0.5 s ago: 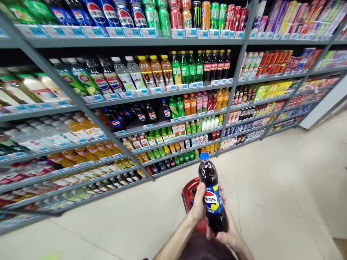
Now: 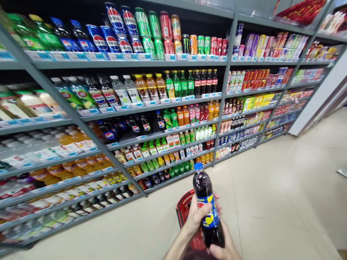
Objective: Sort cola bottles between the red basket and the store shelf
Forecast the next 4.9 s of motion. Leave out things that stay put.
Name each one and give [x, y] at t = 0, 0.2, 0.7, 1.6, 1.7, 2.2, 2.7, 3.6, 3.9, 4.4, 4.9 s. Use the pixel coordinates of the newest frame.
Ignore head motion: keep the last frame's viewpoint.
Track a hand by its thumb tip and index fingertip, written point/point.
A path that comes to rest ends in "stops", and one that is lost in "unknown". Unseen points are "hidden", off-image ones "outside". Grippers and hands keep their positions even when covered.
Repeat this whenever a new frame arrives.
Pepsi bottle with blue and yellow label: [207, 209] [202, 208] [181, 203] [138, 215] [136, 216] [140, 207] [138, 213] [133, 217] [131, 212] [128, 204] [126, 206]
left hand: [209, 202]/[215, 196] [209, 204]/[211, 193] [182, 203]/[193, 185] [136, 221]/[155, 208] [134, 223]/[152, 214] [136, 190]/[148, 206] [139, 191]/[147, 208] [136, 196]/[142, 208] [131, 192]/[140, 204] [116, 188]/[134, 190] [116, 196]/[122, 196]
right hand: [212, 251]/[206, 213] [216, 249]/[203, 212] [203, 247]/[195, 210] outside outside [113, 251]/[137, 242] [112, 255]/[134, 250] outside/[129, 253] [108, 256]/[132, 228] [107, 245]/[134, 211] [101, 243]/[137, 210]

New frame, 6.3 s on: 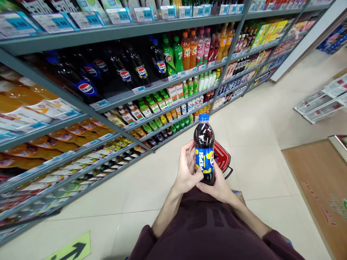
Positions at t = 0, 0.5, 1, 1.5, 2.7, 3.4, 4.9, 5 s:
Pepsi bottle with blue and yellow label: [204, 153] [205, 152] [203, 151] [207, 154] [222, 162] stops
left hand: [208, 169]/[195, 144] [207, 168]/[196, 141] [200, 151]/[193, 142] [208, 155]/[198, 144] [211, 157]/[209, 156] [213, 158]/[211, 157] stops
right hand: [196, 184]/[200, 162] [196, 181]/[199, 161] [197, 179]/[199, 156] [203, 170]/[202, 156] [232, 163]/[211, 171] [232, 160]/[212, 169] [237, 164]/[215, 182] [236, 164]/[214, 180]

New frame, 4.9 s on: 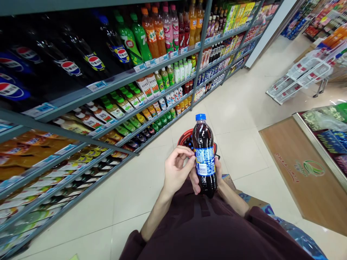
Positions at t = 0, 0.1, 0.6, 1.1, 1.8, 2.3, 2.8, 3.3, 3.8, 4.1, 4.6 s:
Pepsi bottle with blue and yellow label: [204, 157] [204, 157] [201, 155] [200, 154] [199, 154] [199, 152] [204, 148] [205, 141] [201, 143] [204, 136] [220, 119]
left hand: [195, 157]/[192, 156] [194, 157]/[191, 156] [191, 155]/[188, 155] [190, 154]/[187, 154] [190, 154]/[187, 154] [189, 153]/[186, 153] [191, 157]/[191, 154] [203, 172]/[191, 152] [180, 161]/[197, 164] [190, 151]/[202, 159] [208, 137]/[214, 141]
right hand: [217, 157]/[197, 179] [216, 157]/[197, 178] [213, 155]/[191, 170] [212, 155]/[189, 169] [211, 154]/[189, 168] [206, 151]/[189, 156] [210, 155]/[195, 150] [205, 153]/[203, 141] [218, 135]/[191, 138] [220, 124]/[200, 121] [247, 101]/[224, 96]

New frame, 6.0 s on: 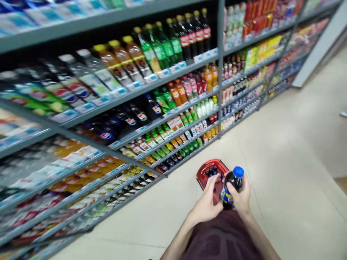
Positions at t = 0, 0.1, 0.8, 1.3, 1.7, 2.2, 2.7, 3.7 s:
Pepsi bottle with blue and yellow label: [231, 190] [226, 190] [200, 183] [176, 151] [166, 138] [167, 125] [159, 130] [136, 111]
left hand: [223, 204]/[221, 175] [221, 202]/[216, 173] [205, 185]/[197, 171] [174, 148]/[171, 141] [166, 137]/[160, 128] [162, 131]/[159, 116] [153, 122]/[155, 117] [139, 107]/[138, 104]
right hand: [226, 182]/[232, 173] [218, 183]/[226, 173] [199, 194]/[201, 173] [180, 167]/[184, 154] [166, 149]/[172, 141] [166, 136]/[170, 132] [159, 138]/[166, 133] [195, 168]/[201, 171]

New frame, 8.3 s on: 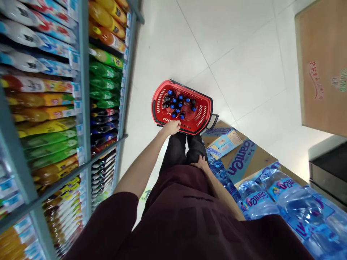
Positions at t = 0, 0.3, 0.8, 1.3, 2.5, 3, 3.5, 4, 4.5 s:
Pepsi bottle with plain blue label: [182, 116] [182, 116] [182, 116] [182, 116] hidden [176, 240] outside hidden hidden
left hand: [178, 127]/[180, 125] [178, 116]/[179, 115] [181, 121]/[180, 116] [183, 122]/[183, 119] [200, 198]/[197, 198] outside unknown
right hand: [190, 164]/[200, 155] [187, 160]/[200, 150] [192, 157]/[200, 150] [194, 156]/[201, 151] unknown

